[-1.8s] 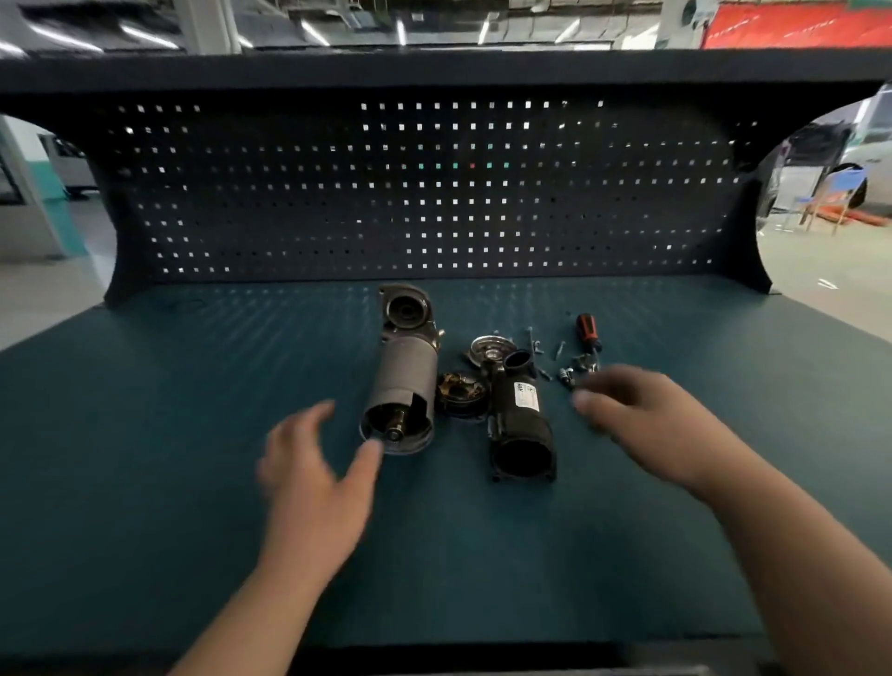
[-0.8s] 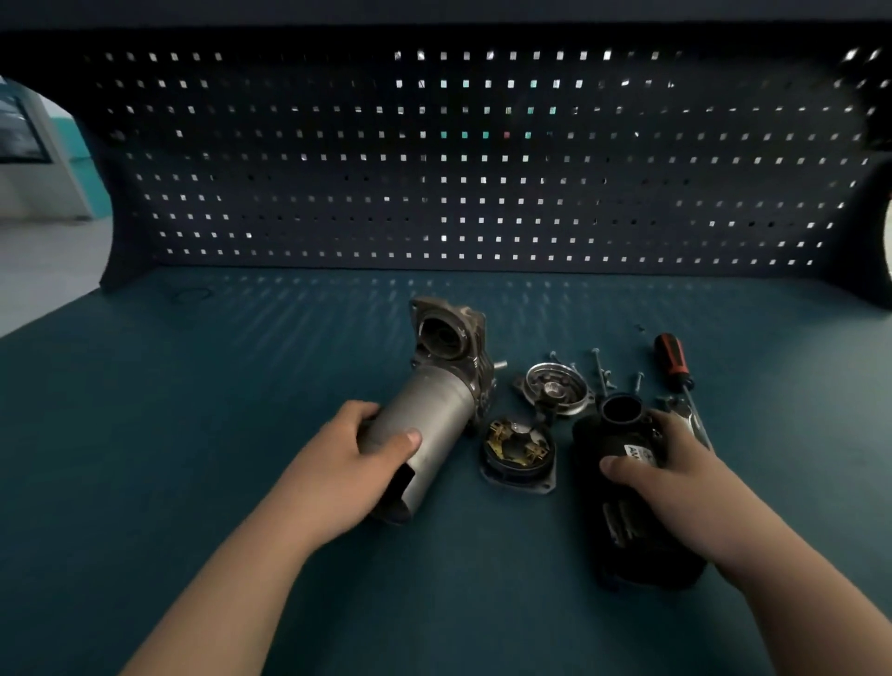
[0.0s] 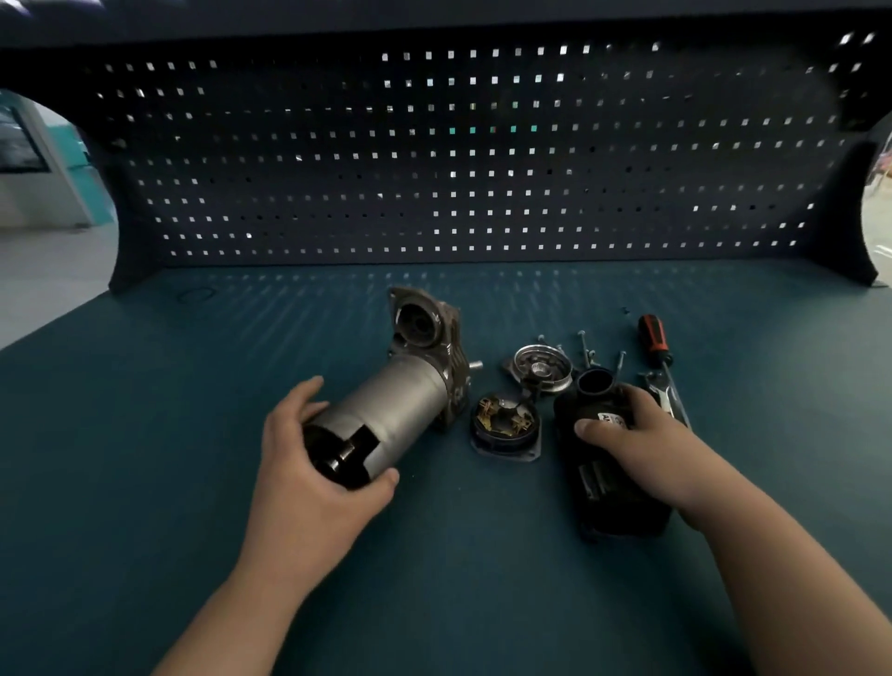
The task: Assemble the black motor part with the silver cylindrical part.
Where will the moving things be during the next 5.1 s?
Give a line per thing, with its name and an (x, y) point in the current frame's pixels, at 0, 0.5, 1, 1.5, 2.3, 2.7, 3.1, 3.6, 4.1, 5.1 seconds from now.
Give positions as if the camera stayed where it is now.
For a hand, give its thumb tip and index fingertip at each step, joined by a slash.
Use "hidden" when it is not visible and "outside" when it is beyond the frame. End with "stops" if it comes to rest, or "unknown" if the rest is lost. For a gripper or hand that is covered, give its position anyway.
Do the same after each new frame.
silver cylindrical motor body: (397, 397) (412, 360) (423, 348) (353, 366) (376, 367) stops
black motor part with white label: (610, 460) (609, 451) (630, 379) (576, 294) (470, 333) (482, 329) (472, 335) (500, 298) (474, 348) (470, 349)
left hand: (401, 480)/(330, 380) (393, 345)/(309, 216) (445, 328)/(366, 269) (374, 344)/(329, 297) (401, 358)/(373, 310) (400, 357)/(372, 308) (399, 357)/(369, 310) (399, 362)/(373, 313) stops
right hand: (571, 418)/(597, 384) (575, 420)/(614, 368) (648, 347)/(592, 349) (577, 268)/(562, 278) (468, 351)/(464, 317) (458, 327)/(493, 297) (458, 340)/(473, 302) (484, 300)/(519, 268) (499, 376)/(454, 339) (464, 385)/(453, 349)

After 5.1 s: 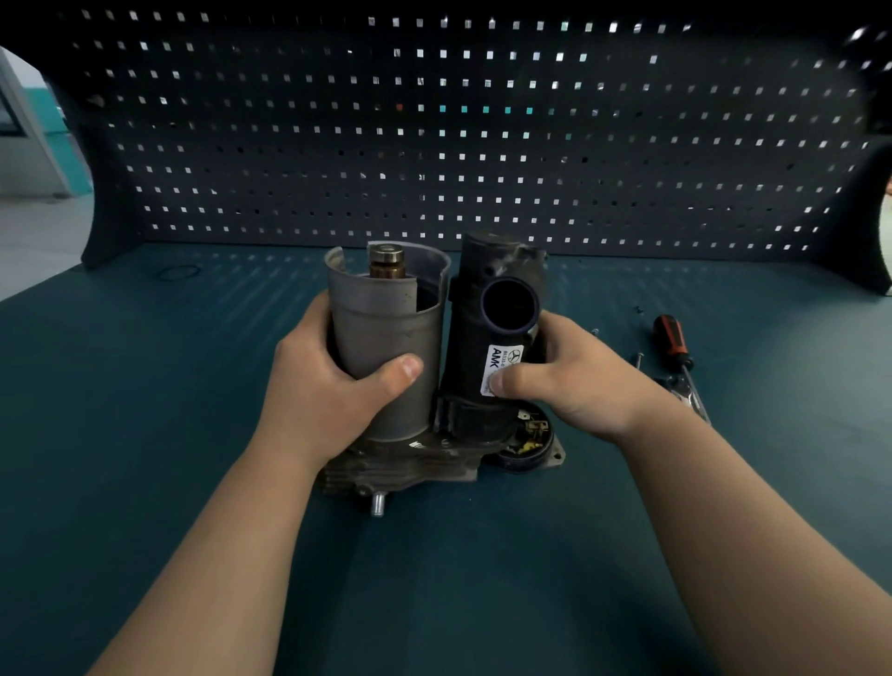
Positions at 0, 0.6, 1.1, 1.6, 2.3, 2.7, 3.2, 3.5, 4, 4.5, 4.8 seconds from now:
silver cylindrical motor body: (389, 357) (350, 355) (324, 303) (313, 298) (316, 294) stops
black motor part with white label: (495, 346) (448, 378) (409, 361) (394, 363) (394, 368) (392, 360) stops
small silver bolt: (638, 361) (638, 361) (638, 361) (638, 361) (538, 366) (472, 370) (453, 371) (451, 380) (442, 391) stops
left hand: (415, 360)/(386, 303) (374, 363)/(357, 300) (337, 306)/(333, 295) (322, 303)/(328, 293) stops
right hand: (488, 388)/(472, 345) (429, 440)/(426, 343) (478, 375)/(473, 322) (690, 356)/(672, 352) (637, 337)/(636, 329) (456, 381)/(458, 353) (449, 377)/(443, 347) (455, 376)/(439, 356) (446, 382)/(435, 384) (438, 385)/(449, 377) (445, 386)/(447, 396)

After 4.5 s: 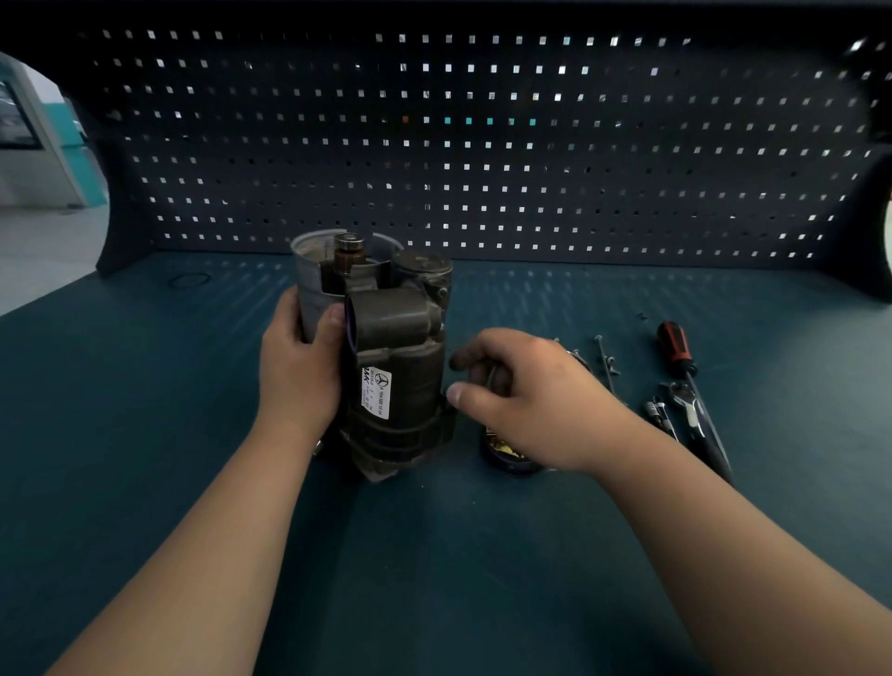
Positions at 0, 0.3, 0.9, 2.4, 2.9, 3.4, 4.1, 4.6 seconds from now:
silver cylindrical motor body: (322, 295) (321, 295) (323, 293) (432, 345) (406, 369) (387, 371) (382, 369) (392, 390)
black motor part with white label: (397, 360) (395, 360) (396, 363) (411, 418) (428, 430) (417, 430) (426, 417) (422, 332)
small silver bolt: (446, 400) (445, 394) (451, 401) (405, 468) (401, 479) (396, 481) (399, 473) (393, 319)
left hand: (333, 303)/(339, 298) (330, 304)/(339, 300) (332, 300)/(343, 302) (457, 359)/(436, 340) (377, 341)/(384, 337) (352, 506)/(313, 368) (367, 499)/(336, 391) (339, 278)/(332, 283)
right hand: (442, 388)/(453, 380) (449, 389)/(451, 398) (462, 376)/(470, 318) (454, 408)/(471, 322) (530, 443)/(527, 351) (459, 423)/(463, 371) (467, 397)/(489, 395) (483, 277)/(483, 306)

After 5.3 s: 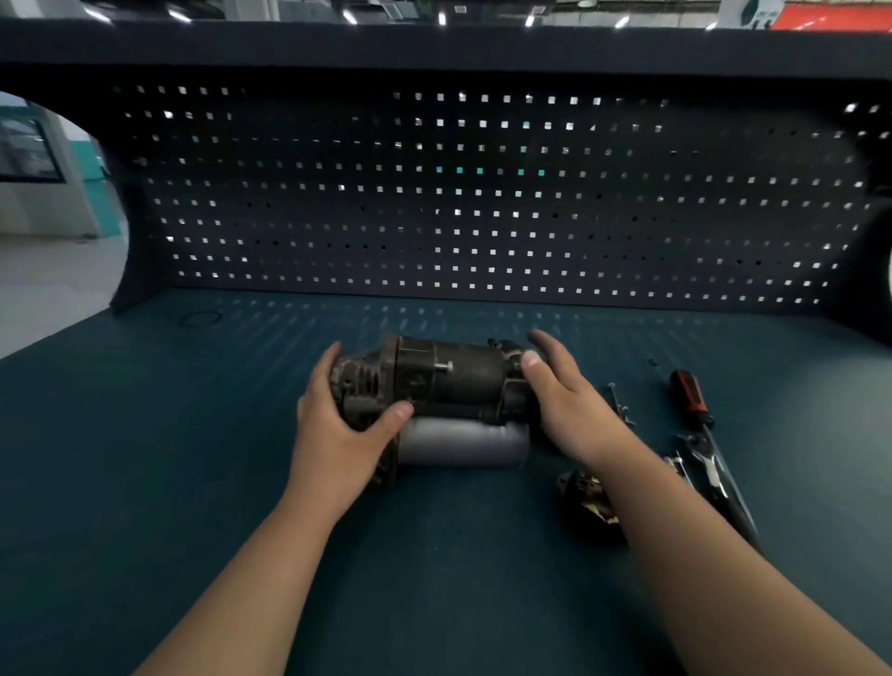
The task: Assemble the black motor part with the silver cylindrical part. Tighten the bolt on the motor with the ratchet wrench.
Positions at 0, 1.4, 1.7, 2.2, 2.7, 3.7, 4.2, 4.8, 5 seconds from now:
ratchet wrench with black handle: (719, 484) (754, 540) (756, 547) (814, 496) (762, 537) (828, 519) (791, 511) (772, 512) (786, 507)
chrome socket extension bar: (677, 468) (692, 452) (702, 455) (685, 430) (620, 488) (695, 393) (748, 385) (722, 393) (714, 382)
small chrome bit socket: hidden hidden hidden hidden hidden (673, 500) (675, 469) (678, 435) (678, 424)
left hand: (407, 404)/(341, 338) (685, 499)/(677, 470) (676, 500)/(671, 472) (655, 433)/(656, 444) (576, 502)/(593, 520) (604, 416)/(622, 415) (646, 468)/(650, 444) (646, 474)/(637, 461) (655, 405)/(674, 418)
right hand: (525, 350)/(521, 325) (708, 459)/(720, 473) (708, 463)/(729, 476) (724, 391)/(717, 428) (696, 439)/(646, 448) (772, 393)/(732, 402) (766, 415)/(776, 428) (744, 421)/(742, 422) (742, 411)/(748, 417)

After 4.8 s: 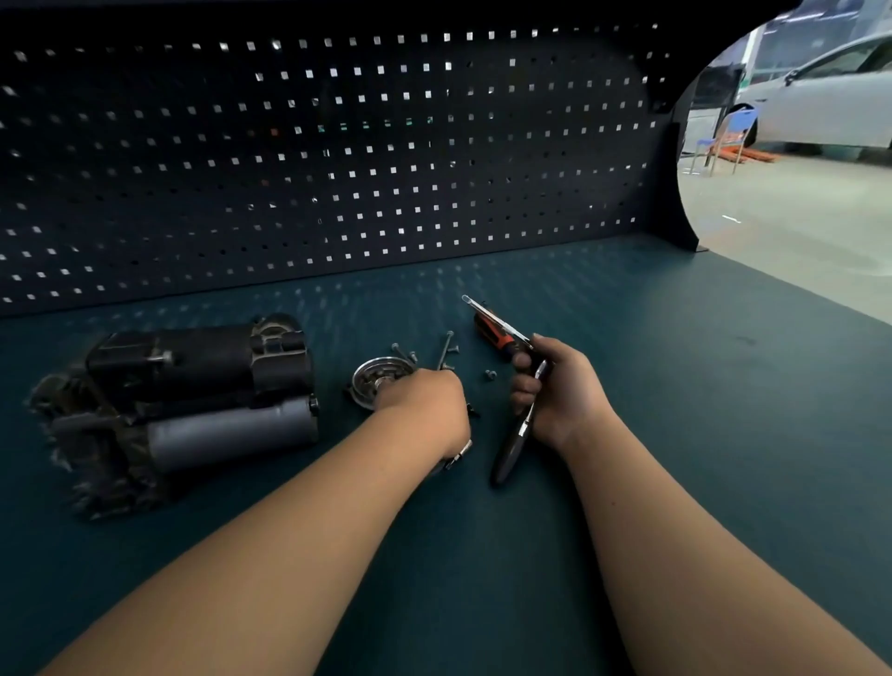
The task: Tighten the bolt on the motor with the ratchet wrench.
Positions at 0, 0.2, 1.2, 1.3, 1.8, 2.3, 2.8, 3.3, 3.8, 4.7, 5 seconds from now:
silver cylindrical motor body: (192, 442) (192, 442) (192, 442) (192, 442) (192, 442) (192, 442) (192, 442) (192, 442) (189, 462) (199, 450) (201, 450)
black motor part with white label: (206, 367) (206, 367) (206, 367) (206, 367) (206, 367) (206, 367) (206, 367) (206, 367) (191, 388) (193, 383) (198, 382)
small silver bolt: (160, 357) (160, 357) (160, 357) (160, 357) (160, 357) (160, 357) (160, 357) (160, 357) (127, 372) (138, 371) (136, 371)
ratchet wrench with black handle: (523, 424) (522, 418) (468, 447) (466, 451) (482, 479) (483, 474) (441, 463) (460, 288) (430, 336) (386, 424) (388, 352)
chrome socket extension bar: (496, 321) (478, 312) (371, 362) (367, 369) (361, 379) (376, 407) (354, 429) (324, 325) (270, 362) (257, 358) (248, 362)
small chrome bit socket: (434, 372) (436, 361) (275, 374) (277, 373) (275, 390) (309, 431) (300, 460) (237, 303) (176, 363) (164, 369) (151, 371)
left hand: (446, 415)/(443, 404) (429, 346)/(445, 355) (293, 379)/(287, 370) (299, 378)/(290, 360) (295, 393)/(295, 378) (325, 429)/(321, 428) (344, 447)/(299, 494) (182, 335)/(125, 264) (140, 377)/(147, 339) (153, 379)/(167, 355) (160, 380)/(162, 351)
right hand: (523, 343)/(517, 344) (512, 334)/(509, 339) (431, 362)/(433, 374) (425, 364)/(429, 378) (415, 376)/(437, 386) (403, 364)/(403, 389) (358, 434)/(340, 413) (365, 340)/(375, 360) (317, 358)/(305, 373) (300, 356)/(298, 351) (294, 335)/(285, 354)

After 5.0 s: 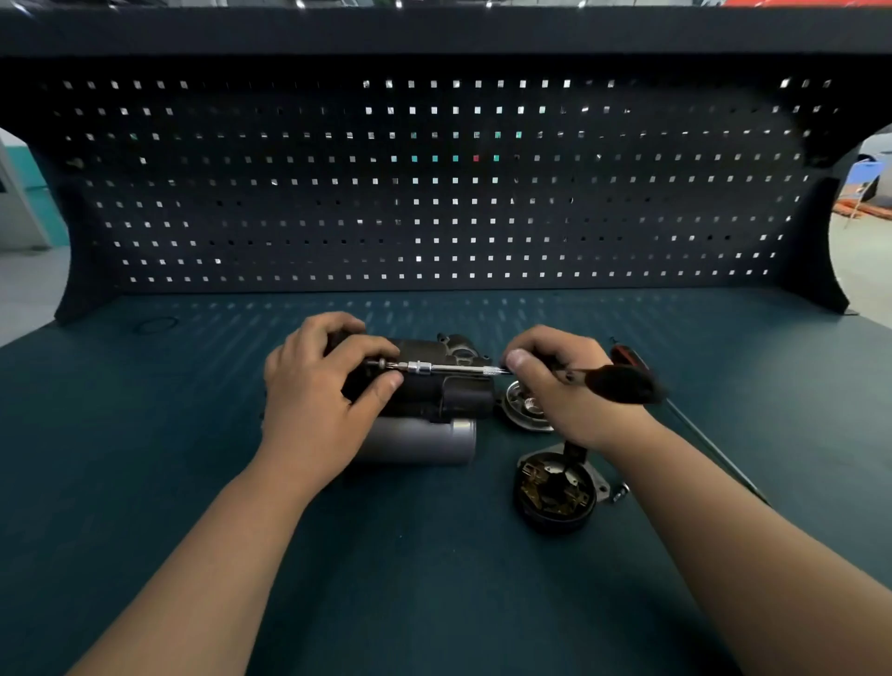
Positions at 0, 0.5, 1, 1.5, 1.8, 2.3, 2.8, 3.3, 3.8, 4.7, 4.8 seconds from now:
ratchet wrench with black handle: (602, 381) (574, 308) (551, 321) (539, 349) (562, 301) (560, 307) (543, 321) (595, 373) (528, 327) (598, 357) (579, 292)
left hand: (392, 374)/(391, 349) (392, 367)/(394, 357) (388, 373)/(384, 350) (388, 372)/(381, 356) (388, 373)/(382, 353) (386, 371)/(380, 354) (385, 368)/(382, 353) (383, 366)/(380, 351) stops
right hand: (506, 351)/(502, 367) (510, 337)/(510, 364) (539, 347)/(519, 354) (535, 344)/(514, 366) (534, 360)/(517, 342) (536, 352)/(522, 356) (531, 346)/(515, 365) (535, 382)/(523, 351) (526, 322)/(518, 360) (512, 331)/(499, 349) (513, 308)/(501, 347)

